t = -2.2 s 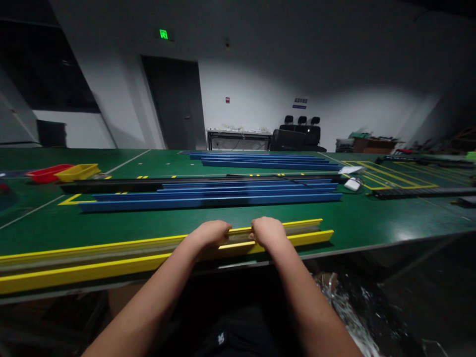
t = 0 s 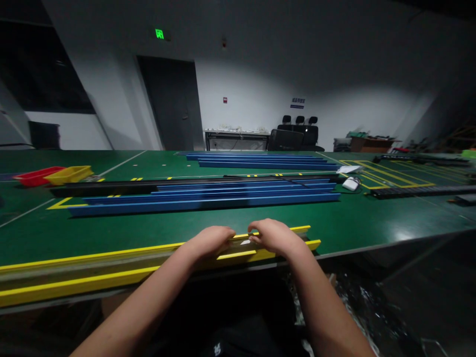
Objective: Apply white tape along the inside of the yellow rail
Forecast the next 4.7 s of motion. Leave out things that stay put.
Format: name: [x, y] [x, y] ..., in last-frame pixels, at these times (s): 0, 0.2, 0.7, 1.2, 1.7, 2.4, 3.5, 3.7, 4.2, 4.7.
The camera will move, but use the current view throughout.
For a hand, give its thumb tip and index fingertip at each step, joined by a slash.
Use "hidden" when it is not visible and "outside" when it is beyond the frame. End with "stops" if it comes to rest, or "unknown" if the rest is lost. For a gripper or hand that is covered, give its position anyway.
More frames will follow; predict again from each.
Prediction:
long yellow rail: [141, 265] [139, 265] [129, 267] [137, 265] [131, 267] [116, 268] [123, 265] [125, 264] [115, 266] [106, 268]
white tape roll: [282, 237] [282, 237] [281, 237] [283, 238] [283, 237] [284, 235] [282, 235] [284, 235] [275, 235] [266, 235]
left hand: [233, 243]/[232, 244] [219, 247]/[219, 246] [212, 248]/[213, 246] [235, 245]/[237, 244] [232, 244]/[232, 245] [210, 248]/[209, 246] [234, 244]/[236, 243] [235, 245]/[235, 243] [206, 248]/[204, 248] [213, 247]/[214, 246]
right hand: [251, 240]/[251, 235] [254, 241]/[256, 232] [256, 236]/[254, 237] [255, 236]/[255, 238] [254, 241]/[255, 233] [253, 245]/[257, 236] [254, 237]/[256, 236] [251, 242]/[257, 237] [243, 245]/[244, 235] [246, 246]/[251, 241]

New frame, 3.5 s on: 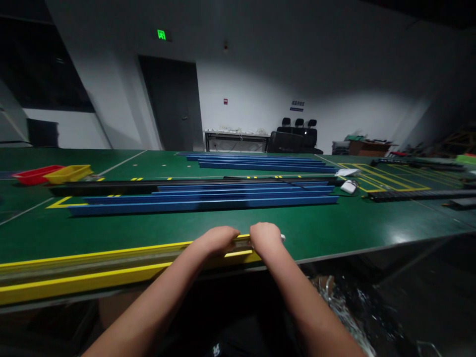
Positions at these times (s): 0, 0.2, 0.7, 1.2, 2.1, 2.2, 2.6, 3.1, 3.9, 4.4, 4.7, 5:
long yellow rail: [123, 266] [126, 265] [115, 267] [106, 268] [111, 268] [110, 268] [111, 268] [112, 268] [88, 274] [115, 269] [116, 269] [133, 264]
white tape roll: [281, 237] [283, 236] [274, 236] [265, 236] [264, 237] [264, 237] [265, 237] [264, 235] [250, 220] [241, 222] [243, 221] [267, 218]
left hand: [234, 245]/[235, 244] [234, 246]/[234, 245] [205, 249]/[204, 249] [212, 248]/[214, 247] [240, 246]/[236, 243] [240, 246]/[236, 243] [238, 245]/[236, 242] [239, 244]/[236, 240] [198, 270]/[192, 248] [240, 262]/[234, 245] [194, 275]/[199, 237] [158, 270]/[159, 245]
right hand: [254, 239]/[255, 238] [250, 243]/[257, 238] [243, 247]/[244, 236] [246, 247]/[251, 242] [242, 247]/[244, 247] [242, 247]/[244, 247] [245, 247]/[245, 246] [260, 241]/[261, 240] [249, 226]/[252, 228] [237, 229]/[239, 231] [239, 230]/[240, 231] [263, 224]/[264, 226]

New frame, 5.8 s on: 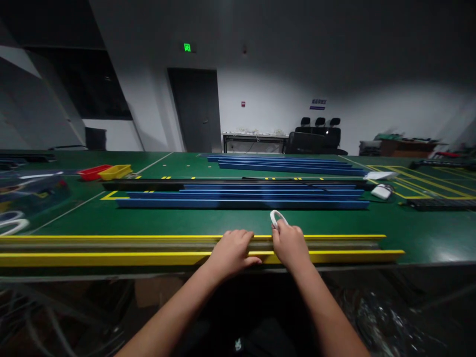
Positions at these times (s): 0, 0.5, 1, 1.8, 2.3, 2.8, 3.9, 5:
long yellow rail: [193, 250] [216, 248] [247, 247] [263, 248] [291, 247] [301, 246] [345, 249] [338, 244]
white tape roll: [280, 220] [306, 218] [283, 222] [299, 218] [273, 220] [283, 217] [285, 220] [258, 224]
left hand: [262, 264]/[256, 240] [198, 259]/[197, 235] [248, 260]/[236, 241] [206, 256]/[203, 235] [259, 258]/[245, 240] [226, 255]/[230, 227] [267, 258]/[256, 234] [242, 249]/[238, 231]
right hand: [273, 227]/[276, 231] [304, 225]/[307, 229] [285, 228]/[284, 226] [297, 224]/[298, 230] [271, 228]/[272, 230] [281, 224]/[282, 227] [288, 227]/[286, 227] [258, 234]/[259, 235]

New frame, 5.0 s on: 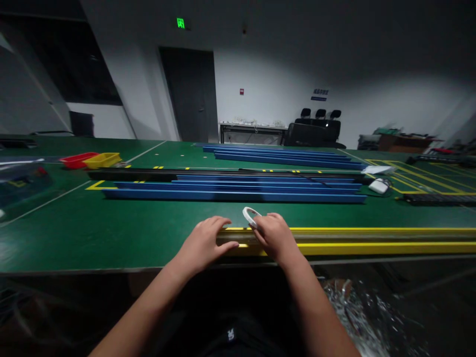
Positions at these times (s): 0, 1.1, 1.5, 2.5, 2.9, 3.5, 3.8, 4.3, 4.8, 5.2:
long yellow rail: [338, 241] [328, 240] [324, 240] [332, 239] [330, 235] [327, 236] [329, 236] [342, 236] [360, 238] [331, 238]
white tape roll: [254, 217] [260, 226] hidden hidden hidden hidden hidden [286, 222] [312, 217] [323, 230]
left hand: [236, 244]/[233, 225] [214, 222]/[211, 218] [208, 225]/[212, 222] [209, 223]/[215, 221] [211, 220]/[215, 217] [209, 226]/[212, 222] [213, 222]/[215, 219] [230, 229]/[227, 208] [278, 246]/[273, 226] [244, 247]/[246, 225]
right hand: [253, 228]/[255, 229] [254, 222]/[256, 226] [252, 230]/[267, 231] [267, 229]/[271, 229] [267, 224]/[271, 226] [274, 232]/[271, 229] [270, 230]/[270, 228] [279, 220]/[280, 218] [324, 208]/[316, 202] [341, 212]/[329, 204]

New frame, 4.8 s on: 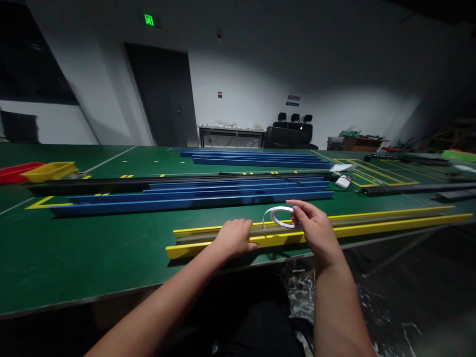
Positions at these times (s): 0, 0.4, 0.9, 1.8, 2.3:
long yellow rail: [327, 230] [304, 233] [281, 237] stops
white tape roll: [284, 216] [295, 227] [258, 228] [241, 249] [235, 256]
left hand: [258, 247]/[252, 229] [223, 254]/[225, 230] [222, 242]/[228, 220] [236, 253]/[243, 247] [233, 257]/[239, 252]
right hand: [294, 207]/[288, 202] [308, 210]/[299, 203] [270, 220]/[266, 217] [242, 242]/[243, 245] [234, 253]/[238, 264]

